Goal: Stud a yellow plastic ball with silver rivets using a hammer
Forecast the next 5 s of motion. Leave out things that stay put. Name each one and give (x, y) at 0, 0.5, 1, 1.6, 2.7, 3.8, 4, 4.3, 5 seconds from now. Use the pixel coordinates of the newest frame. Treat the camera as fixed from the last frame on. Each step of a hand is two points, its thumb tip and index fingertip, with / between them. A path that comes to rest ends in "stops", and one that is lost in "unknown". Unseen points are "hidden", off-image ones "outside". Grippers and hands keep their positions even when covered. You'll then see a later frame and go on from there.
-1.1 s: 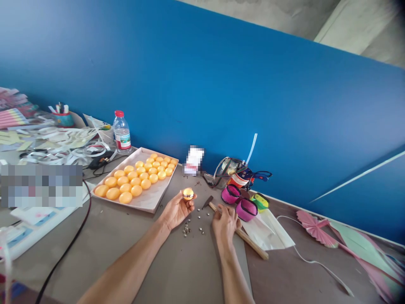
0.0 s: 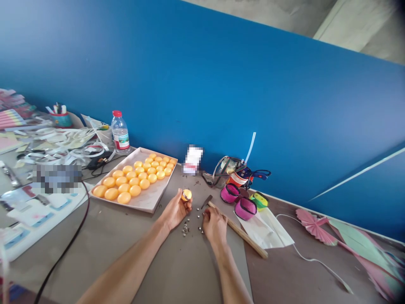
yellow plastic ball: (187, 195) (187, 196) (189, 197) (193, 197) (197, 203) (197, 204) (197, 205) (197, 205) (193, 197)
left hand: (182, 189)/(189, 194) (183, 190)/(190, 195) (184, 191)/(190, 197) (190, 197)/(194, 191) (195, 202)/(200, 197) (196, 205)/(201, 198) (196, 206)/(200, 198) (195, 207)/(200, 200) (192, 199)/(195, 192)
right hand: (209, 215)/(205, 214) (208, 215)/(203, 216) (206, 215)/(207, 217) (208, 208)/(208, 207) (203, 209)/(202, 211) (203, 209)/(202, 212) unknown

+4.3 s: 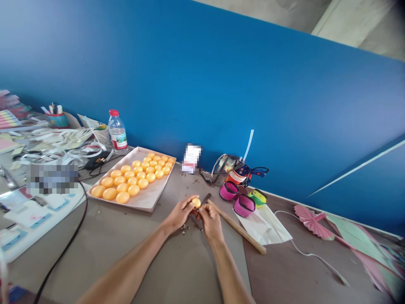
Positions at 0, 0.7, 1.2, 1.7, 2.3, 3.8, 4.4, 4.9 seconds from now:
yellow plastic ball: (196, 203) (192, 196) (192, 197) (193, 196) (197, 200) (191, 194) (192, 196) (195, 198)
left hand: (194, 205)/(199, 198) (190, 197)/(193, 190) (191, 198)/(194, 194) (192, 198)/(195, 193) (196, 202)/(200, 196) (190, 194)/(194, 193) (191, 195)/(196, 194) (194, 199)/(199, 196)
right hand: (201, 208)/(201, 212) (205, 212)/(201, 206) (200, 214)/(196, 216) (208, 204)/(207, 204) (203, 206)/(201, 208) (201, 212)/(195, 206) (207, 204)/(206, 203) (205, 205)/(206, 206)

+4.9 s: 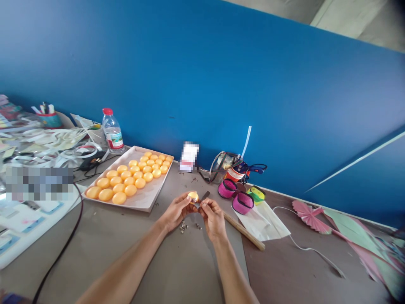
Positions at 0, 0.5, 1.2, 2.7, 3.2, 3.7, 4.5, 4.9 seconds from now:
yellow plastic ball: (193, 197) (194, 199) (195, 202) (183, 191) (183, 192) (178, 188) (181, 189) (183, 190)
wooden-handled hammer: (233, 221) (233, 221) (233, 221) (216, 211) (215, 212) (232, 217) (228, 221) (228, 221)
left hand: (191, 198)/(197, 195) (193, 200)/(198, 197) (195, 203)/(201, 201) (180, 189)/(186, 192) (181, 189)/(185, 193) (175, 186)/(180, 188) (178, 187)/(183, 186) (180, 188)/(185, 187)

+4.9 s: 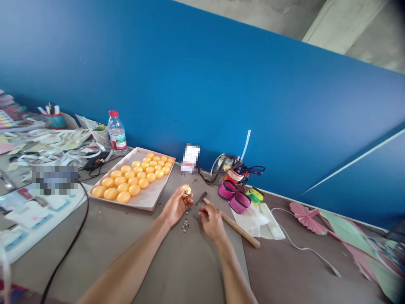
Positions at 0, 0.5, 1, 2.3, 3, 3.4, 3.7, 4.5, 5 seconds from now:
yellow plastic ball: (186, 190) (184, 189) (183, 188) (181, 195) (174, 211) (175, 210) (178, 210) (184, 227) (185, 228)
left hand: (183, 188)/(188, 187) (181, 187)/(186, 187) (180, 187)/(184, 189) (182, 192)/(182, 196) (175, 208)/(176, 210) (175, 209)/(177, 211) (177, 208)/(180, 209) (184, 234)/(185, 219) (184, 232)/(185, 221)
right hand: (202, 214)/(199, 214) (198, 215)/(195, 210) (181, 226)/(181, 220) (191, 216)/(189, 216) (191, 217)/(188, 216) (198, 210)/(193, 214) (205, 217)/(200, 213) (203, 224)/(197, 223) (201, 225)/(197, 223)

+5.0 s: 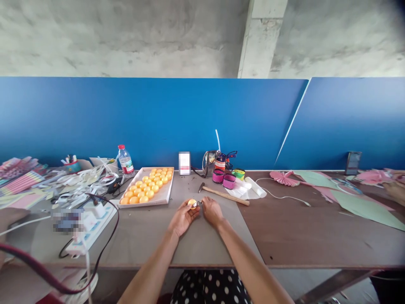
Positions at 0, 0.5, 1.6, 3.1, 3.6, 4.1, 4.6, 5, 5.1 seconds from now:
left hand: (192, 205)/(192, 200) (194, 206)/(194, 200) (193, 205)/(194, 202) (199, 208)/(198, 201) stops
right hand: (205, 203)/(202, 204) (207, 201)/(204, 204) (208, 211)/(204, 212) (201, 207)/(201, 208) (201, 208)/(201, 209) (202, 208)/(202, 208) (207, 204)/(205, 204) stops

